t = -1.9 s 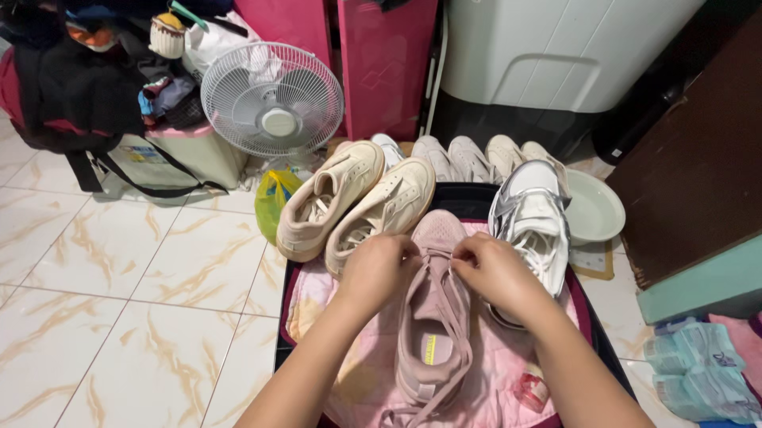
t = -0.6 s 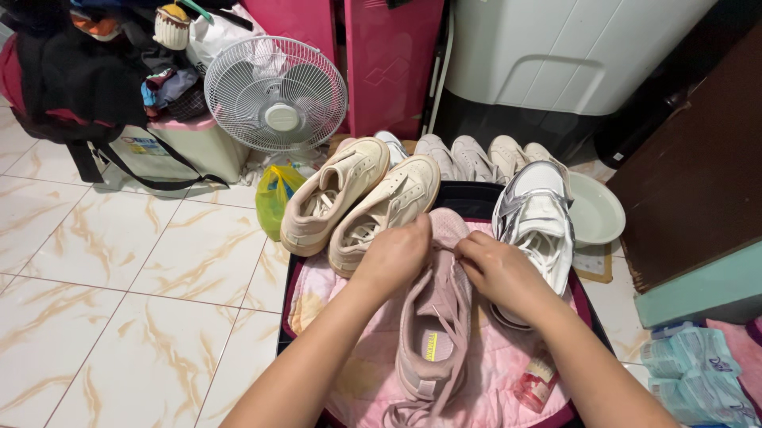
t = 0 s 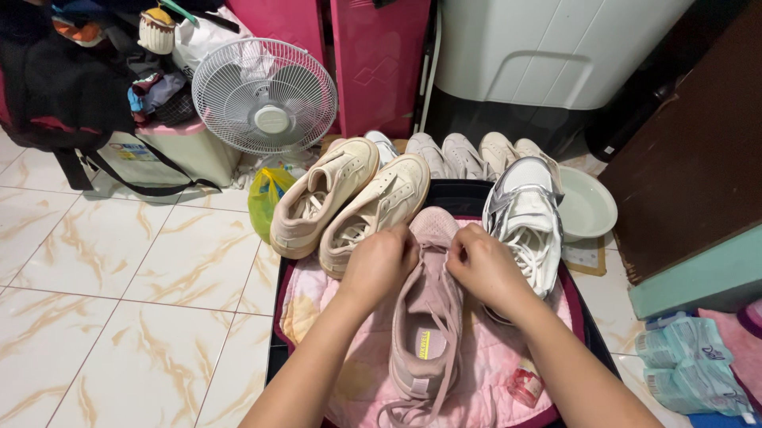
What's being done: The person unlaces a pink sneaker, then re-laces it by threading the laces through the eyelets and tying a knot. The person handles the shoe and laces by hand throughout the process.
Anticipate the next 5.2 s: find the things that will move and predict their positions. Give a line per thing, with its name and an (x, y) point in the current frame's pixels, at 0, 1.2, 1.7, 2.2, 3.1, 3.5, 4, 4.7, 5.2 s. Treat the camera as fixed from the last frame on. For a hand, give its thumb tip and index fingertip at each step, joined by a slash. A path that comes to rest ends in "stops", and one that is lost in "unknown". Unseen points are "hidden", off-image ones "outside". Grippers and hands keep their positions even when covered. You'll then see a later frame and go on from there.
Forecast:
pink shoelace: (441, 273) (439, 257) (436, 247) stops
left hand: (416, 246)/(405, 243) (409, 254)/(418, 238) (382, 235)/(388, 229) (382, 248)/(381, 238) (383, 239)/(372, 236) (348, 232)/(345, 206) (398, 252)/(390, 243) (319, 222)/(308, 211) (411, 248)/(401, 238)
right hand: (452, 255)/(459, 252) (454, 269)/(456, 256) (489, 252)/(485, 243) (476, 249)/(479, 246) (485, 252)/(488, 246) (535, 231)/(537, 213) (482, 248)/(482, 239) (499, 246)/(497, 227) (462, 264)/(455, 245)

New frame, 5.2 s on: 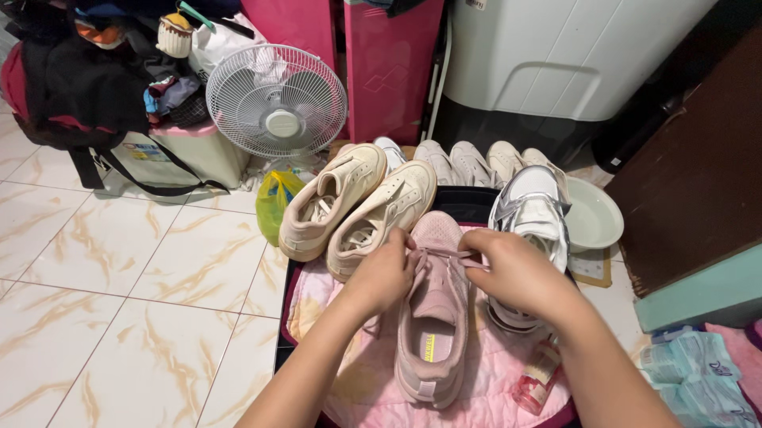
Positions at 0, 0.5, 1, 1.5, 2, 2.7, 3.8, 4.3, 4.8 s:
pink shoelace: (438, 253) (442, 274) (450, 287) (454, 303) (445, 275) (446, 269) (443, 259) (443, 256) (436, 239)
left hand: (417, 252)/(407, 243) (470, 339)/(456, 327) (430, 286)/(421, 276) (424, 288)/(424, 275) (421, 247)/(417, 247) (422, 241)/(408, 232) (405, 243)/(402, 238) (413, 248)/(411, 242) (361, 232)/(358, 230)
right hand: (467, 270)/(460, 250) (494, 375)/(474, 345) (432, 248)/(429, 238) (428, 251)/(426, 239) (459, 248)/(466, 242) (456, 249)/(466, 238) (474, 250)/(474, 241) (459, 258)/(459, 248) (514, 234)/(514, 228)

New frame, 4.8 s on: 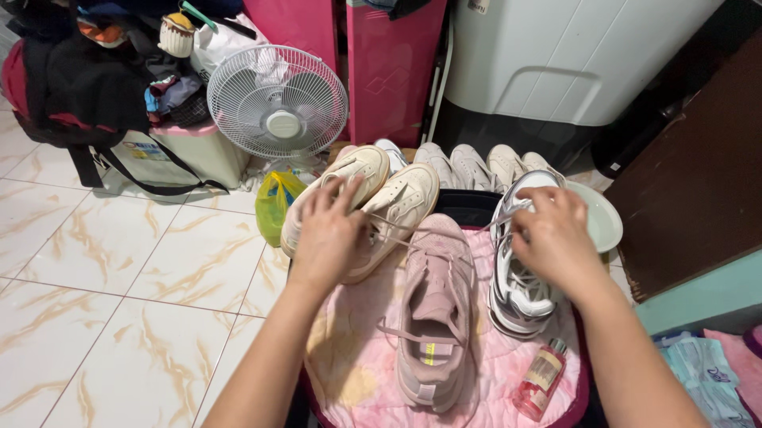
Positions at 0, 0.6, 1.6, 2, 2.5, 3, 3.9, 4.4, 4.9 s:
pink shoelace: (438, 243) (439, 244) (444, 243) (485, 234) (440, 242) (437, 243) (412, 235) (436, 232) (422, 231)
left hand: (363, 235)/(360, 232) (392, 239)/(394, 236) (410, 253)/(410, 244) (406, 254)/(409, 244) (391, 241)/(388, 240) (354, 230)/(356, 212) (344, 235)/(339, 226) (407, 251)/(404, 236) (386, 201)/(378, 194)
right hand: (516, 238)/(516, 233) (496, 244)/(495, 232) (480, 247)/(479, 242) (597, 185)/(598, 181) (460, 279)/(452, 274) (504, 247)/(493, 227) (442, 286)/(447, 279) (454, 288)/(430, 271) (455, 287)/(433, 269)

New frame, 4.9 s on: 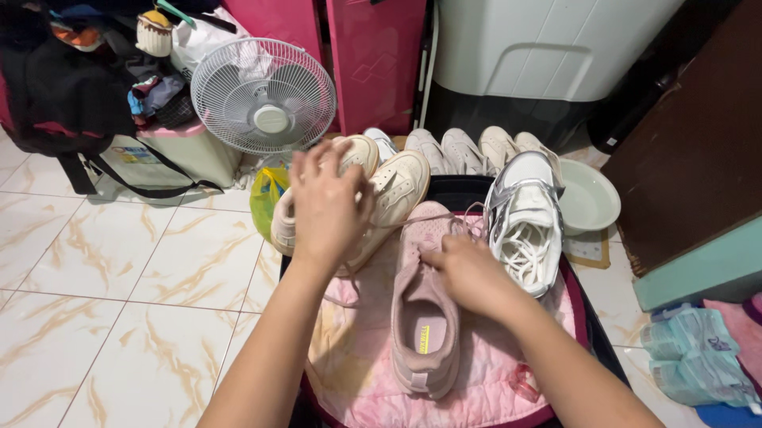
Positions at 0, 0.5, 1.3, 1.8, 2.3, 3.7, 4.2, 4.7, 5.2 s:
pink sneaker: (426, 300) (433, 320) (426, 303) (431, 301) (431, 301) (428, 283) (433, 290) (432, 292) (429, 296)
pink shoelace: (411, 221) (428, 222) (418, 223) (424, 203) (409, 251) (437, 312) (420, 322) (416, 340) (423, 335)
left hand: (372, 193)/(363, 186) (452, 275)/(428, 261) (399, 233)/(398, 224) (437, 238)/(444, 228) (362, 206)/(397, 220) (418, 310)/(422, 277) (421, 286)/(417, 273) (418, 296)/(420, 279) (417, 317)/(409, 292)
right hand: (448, 275)/(426, 258) (459, 251)/(458, 245) (442, 228)/(435, 217) (440, 180)/(436, 172) (509, 191)/(489, 181) (440, 291)/(428, 299) (417, 336)/(417, 305) (426, 340)/(423, 337) (456, 360)/(426, 349)

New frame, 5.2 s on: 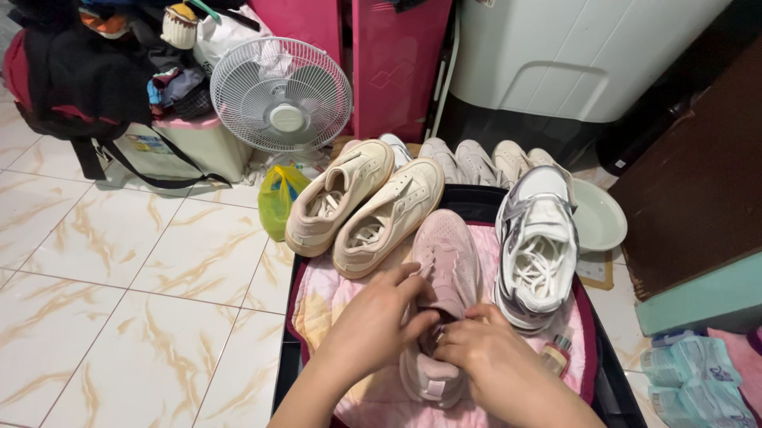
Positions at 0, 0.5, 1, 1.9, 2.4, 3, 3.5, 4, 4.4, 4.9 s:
pink sneaker: (444, 300) (447, 298) (508, 228) (507, 236) (515, 234) (655, 196) (690, 224) (606, 176) (594, 185) (603, 193)
pink shoelace: (436, 339) (594, 251) stops
white and silver sneaker: (537, 246) (537, 246) (537, 246) (537, 246) (537, 246) (537, 246) (526, 208) (499, 187) (498, 192) (506, 199)
left hand: (432, 320)/(425, 295) (429, 318)/(412, 300) (538, 359)/(517, 284) (538, 376)/(518, 305) (545, 371)/(536, 323) (497, 341)/(497, 296) (508, 289)/(506, 262) (490, 272)/(468, 267) (491, 275)/(475, 264) (494, 279)/(477, 270)
right hand: (468, 366)/(438, 353) (469, 323)/(484, 291) (532, 304)/(539, 274) (535, 303)/(539, 272) (546, 286)/(546, 261) (679, 261)/(690, 239) (717, 294)/(724, 273) (647, 229)/(648, 186) (642, 229)/(642, 191) (652, 231)/(656, 198)

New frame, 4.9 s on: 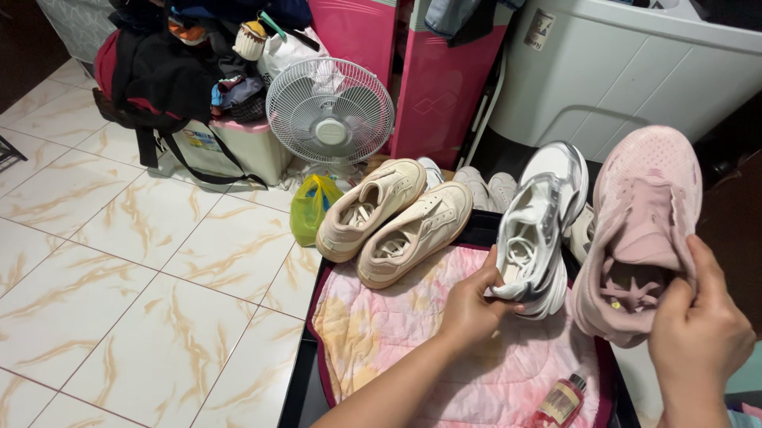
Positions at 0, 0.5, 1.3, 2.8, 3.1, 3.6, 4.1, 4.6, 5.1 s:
pink sneaker: (638, 235) (663, 263) (477, 331) (472, 321) (471, 321) (477, 322) (491, 313) (564, 260) (534, 190)
white and silver sneaker: (538, 229) (554, 268) (564, 273) stops
left hand: (517, 308)/(500, 297) (542, 348)/(537, 319) (440, 289)/(435, 283) (445, 357)/(453, 342) (453, 360)/(458, 345) (463, 359)/(471, 335) (507, 365)/(513, 346) (424, 224)/(433, 222) (402, 222)/(383, 195)
right hand: (687, 279)/(694, 247) (728, 303)/(728, 251) (518, 350)/(517, 313) (479, 359)/(475, 318) (482, 368)/(478, 329) (486, 370)/(516, 331) (531, 366)/(530, 327) (595, 282)/(584, 262) (567, 212)/(561, 190)

